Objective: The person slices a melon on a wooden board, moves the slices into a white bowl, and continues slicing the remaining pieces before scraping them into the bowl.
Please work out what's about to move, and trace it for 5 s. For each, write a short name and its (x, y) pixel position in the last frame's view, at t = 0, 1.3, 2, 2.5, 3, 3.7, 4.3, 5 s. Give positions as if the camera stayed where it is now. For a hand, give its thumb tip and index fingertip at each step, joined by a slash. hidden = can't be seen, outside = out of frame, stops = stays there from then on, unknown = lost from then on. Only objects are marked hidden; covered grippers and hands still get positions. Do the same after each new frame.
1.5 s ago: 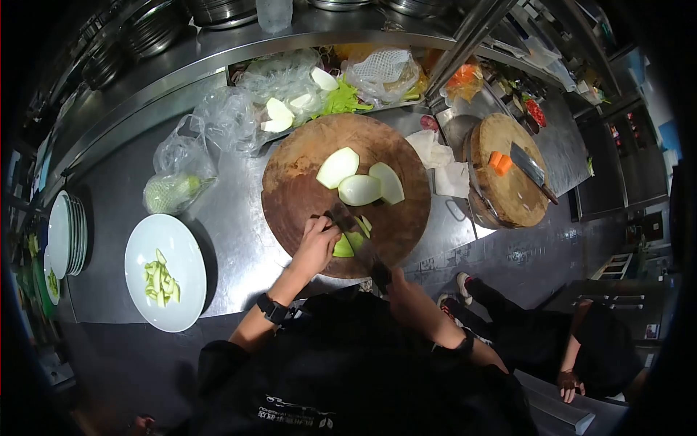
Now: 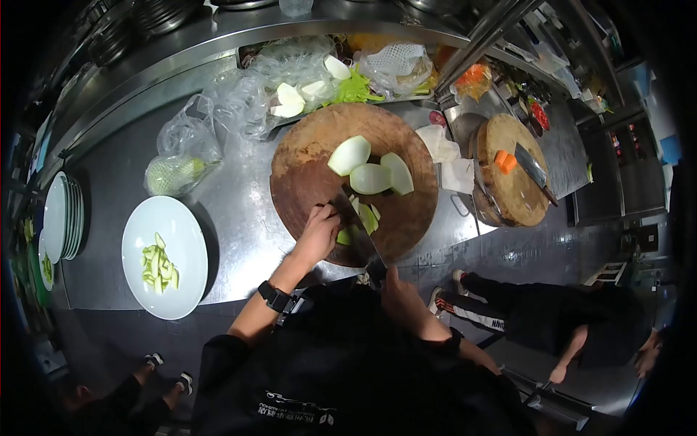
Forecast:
steel cleaver with dark handle: (360, 234) (357, 234) (352, 231) (351, 232) (353, 234) (352, 234) (375, 225) (400, 254)
green melon piece: (344, 235) (340, 235) (337, 234) (335, 234) (335, 234) (335, 234) (350, 220) (362, 209)
left hand: (337, 227)/(342, 222) (329, 228)/(337, 222) (330, 229)/(334, 222) (330, 230)/(332, 224) (329, 230)/(330, 228) (329, 233)/(331, 227) (333, 234)/(335, 230) (382, 252)/(393, 234)
right hand: (383, 283)/(389, 277) (391, 287)/(398, 277) (377, 282)/(384, 275) (379, 284)/(385, 277) (388, 288)/(394, 277) (387, 283)/(392, 276) (412, 272)/(416, 263) (425, 272)/(419, 265)

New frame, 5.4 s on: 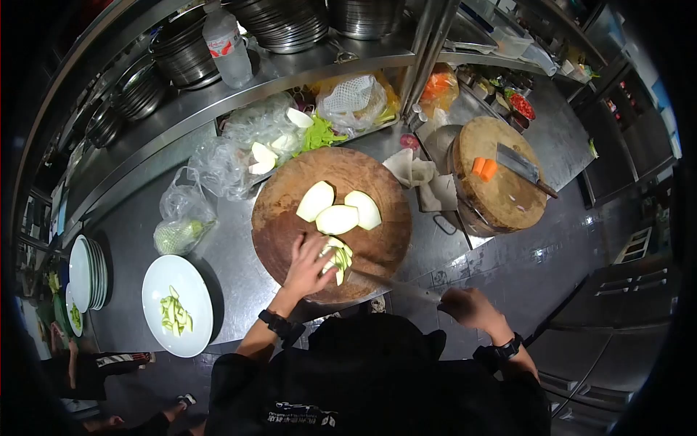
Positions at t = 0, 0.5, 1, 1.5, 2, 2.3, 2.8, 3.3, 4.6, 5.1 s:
steel cleaver with dark handle: (401, 288) (376, 274) (294, 296) (180, 315) (194, 299) (196, 305) (291, 271) (414, 257) (363, 265) (352, 258)
green melon piece: (335, 258) (341, 257) (273, 271) (152, 311) (171, 308) (164, 307) (171, 306) hidden hidden hidden
oval pale green melon piece: (338, 219) (338, 219) (338, 219) (338, 219) (338, 219) (338, 219) (338, 219) (340, 227) (334, 259) (333, 260)
left hand: (337, 270)/(335, 249) (359, 274)/(346, 246) (296, 277)/(283, 261) (173, 303)/(167, 297) (179, 298)/(169, 291) (183, 300)/(174, 285) (218, 276)/(214, 268) (340, 236)/(343, 224) (330, 255)/(339, 243) (326, 258)/(337, 247)
right hand: (442, 307)/(444, 301) (393, 302)/(390, 299) (312, 326)/(314, 319) (196, 332)/(198, 328) (213, 319)/(219, 315) (215, 323)/(220, 320) (319, 317)/(322, 307) (444, 287)/(445, 283) (392, 301)/(396, 290) (386, 299)/(388, 291)

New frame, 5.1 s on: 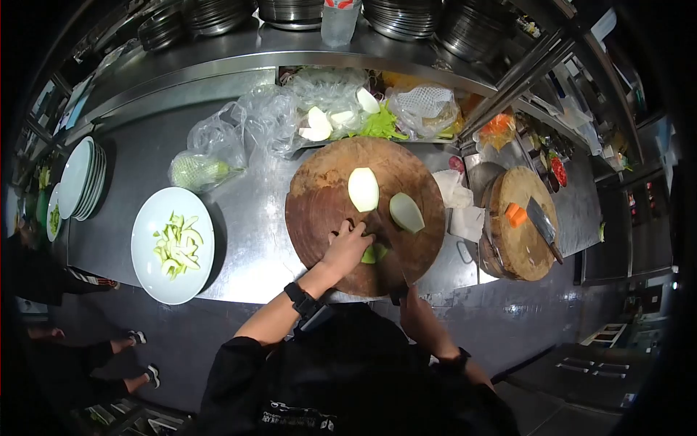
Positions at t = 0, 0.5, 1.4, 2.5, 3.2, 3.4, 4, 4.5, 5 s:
steel cleaver with dark handle: (388, 256) (385, 256) (380, 253) (366, 249) (363, 248) (366, 251) (363, 250) (359, 250) (395, 251)
oval pale green melon piece: (365, 252) (363, 252) (360, 252) (350, 248) (347, 247) (347, 246) (343, 246) (343, 246) (372, 242)
left hand: (360, 248)/(372, 240) (355, 248)/(366, 240) (347, 246)/(357, 240) (338, 246)/(351, 237) (338, 245)/(344, 241) (337, 243)/(344, 241) (338, 244)/(341, 242) (338, 244)/(341, 243) (342, 232)/(344, 227)
right hand: (408, 306)/(412, 298) (405, 307)/(410, 300) (401, 300)/(407, 294) (383, 294)/(391, 287) (381, 297)/(388, 290) (387, 298)/(396, 291) (383, 294)/(391, 289) (377, 296)/(385, 291) (421, 298)/(424, 289)

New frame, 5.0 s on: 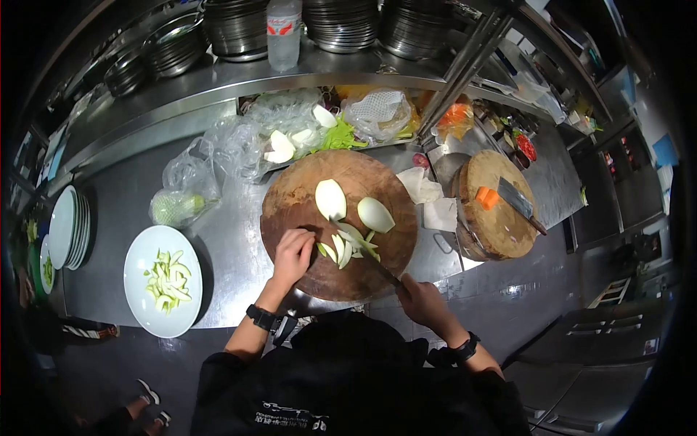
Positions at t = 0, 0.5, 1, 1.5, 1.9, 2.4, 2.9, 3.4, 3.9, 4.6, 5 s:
steel cleaver with dark handle: (367, 252) (388, 271) (417, 286) (391, 266) (357, 275) (330, 278) (184, 299) (216, 261) (435, 236) (399, 247) (375, 258)
oval pale green melon piece: (344, 247) (352, 239) (356, 241) (352, 242) (333, 249) (302, 251) (150, 280) (154, 274) hidden hidden hidden
pale green melon wedge: (376, 215) (376, 215) (376, 215) (376, 215) (376, 215) (376, 215) (376, 215) (376, 215) (371, 212) (337, 250) (340, 256)
left hand: (314, 243)/(315, 237) (378, 277)/(391, 265) (371, 262)/(371, 246) (374, 266)/(370, 245) (357, 265)/(345, 247) (325, 256)/(311, 248) (165, 279)/(157, 278) (163, 263)/(158, 261) (374, 221)/(359, 199) (336, 264)/(345, 247) (339, 260)/(342, 251)
right hand: (400, 291)/(402, 282) (411, 293)/(409, 287) (452, 309)/(456, 307) (403, 296)/(403, 300) (363, 305)/(364, 307) (348, 305)/(349, 303) (201, 314)/(204, 309) (249, 290)/(255, 289) (440, 272)/(442, 273) (424, 278)/(427, 274) (411, 292)/(415, 287)

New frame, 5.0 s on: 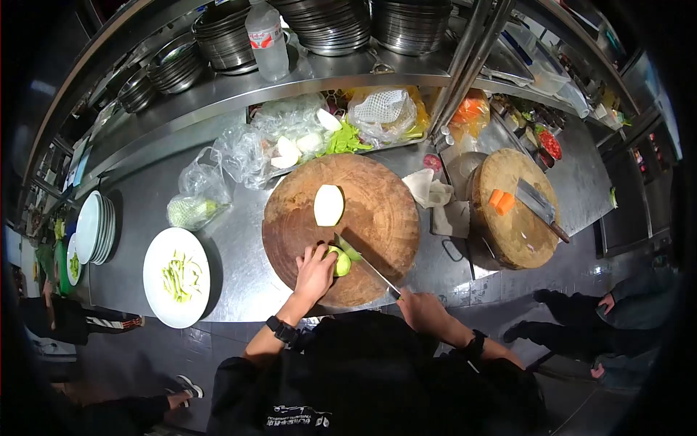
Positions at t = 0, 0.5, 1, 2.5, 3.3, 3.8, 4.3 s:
steel cleaver with dark handle: (365, 266) (366, 265) (356, 267) (339, 256) (334, 253) (330, 255) (329, 260)
pale green melon wedge: (338, 262) (339, 263) (340, 265) (333, 264) (327, 264) (324, 264) (321, 264)
left hand: (332, 266)/(336, 257) (330, 263)/(340, 252) (328, 263)/(341, 253) (326, 257)/(328, 254) (322, 259)/(324, 256) (317, 256)/(319, 254) (315, 257)/(317, 255)
right hand: (401, 304)/(405, 299) (397, 313)/(400, 306) (383, 315)/(390, 309) (360, 301)/(366, 295) (361, 297)/(366, 289) (359, 298)/(364, 292) (355, 306)/(358, 299)

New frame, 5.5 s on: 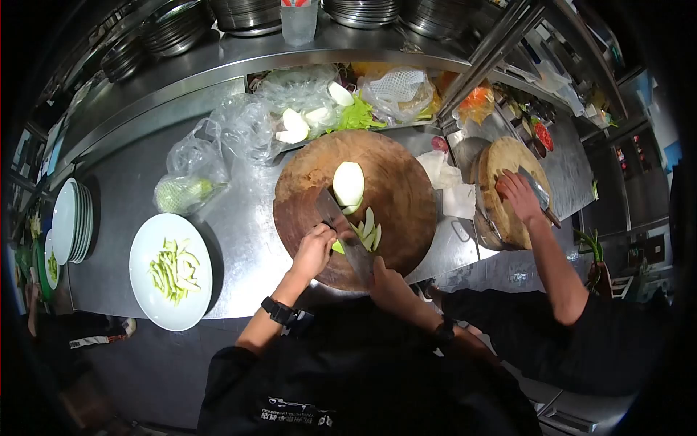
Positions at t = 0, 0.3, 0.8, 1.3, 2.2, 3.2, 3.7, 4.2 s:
steel cleaver with dark handle: (347, 238) (350, 238) (348, 237) (345, 243) (377, 223) (402, 262) (437, 242) (399, 238)
pale green melon wedge: (338, 246) (337, 246) (329, 246) (339, 243) (357, 236) (362, 229) (367, 234) (371, 234)
left hand: (333, 238)/(334, 236) (331, 239)/(333, 238) (331, 246)/(336, 237) (332, 245)/(334, 242) (322, 230)/(321, 228) (386, 256)/(395, 247) (378, 242)/(373, 226) (381, 236)/(369, 211)
right hand: (370, 278)/(378, 272) (379, 280)/(388, 273) (373, 277)/(379, 268) (372, 275)/(381, 265) (408, 270)/(410, 259) (432, 278)/(438, 273) (470, 276)/(471, 276) (413, 271)/(413, 271)

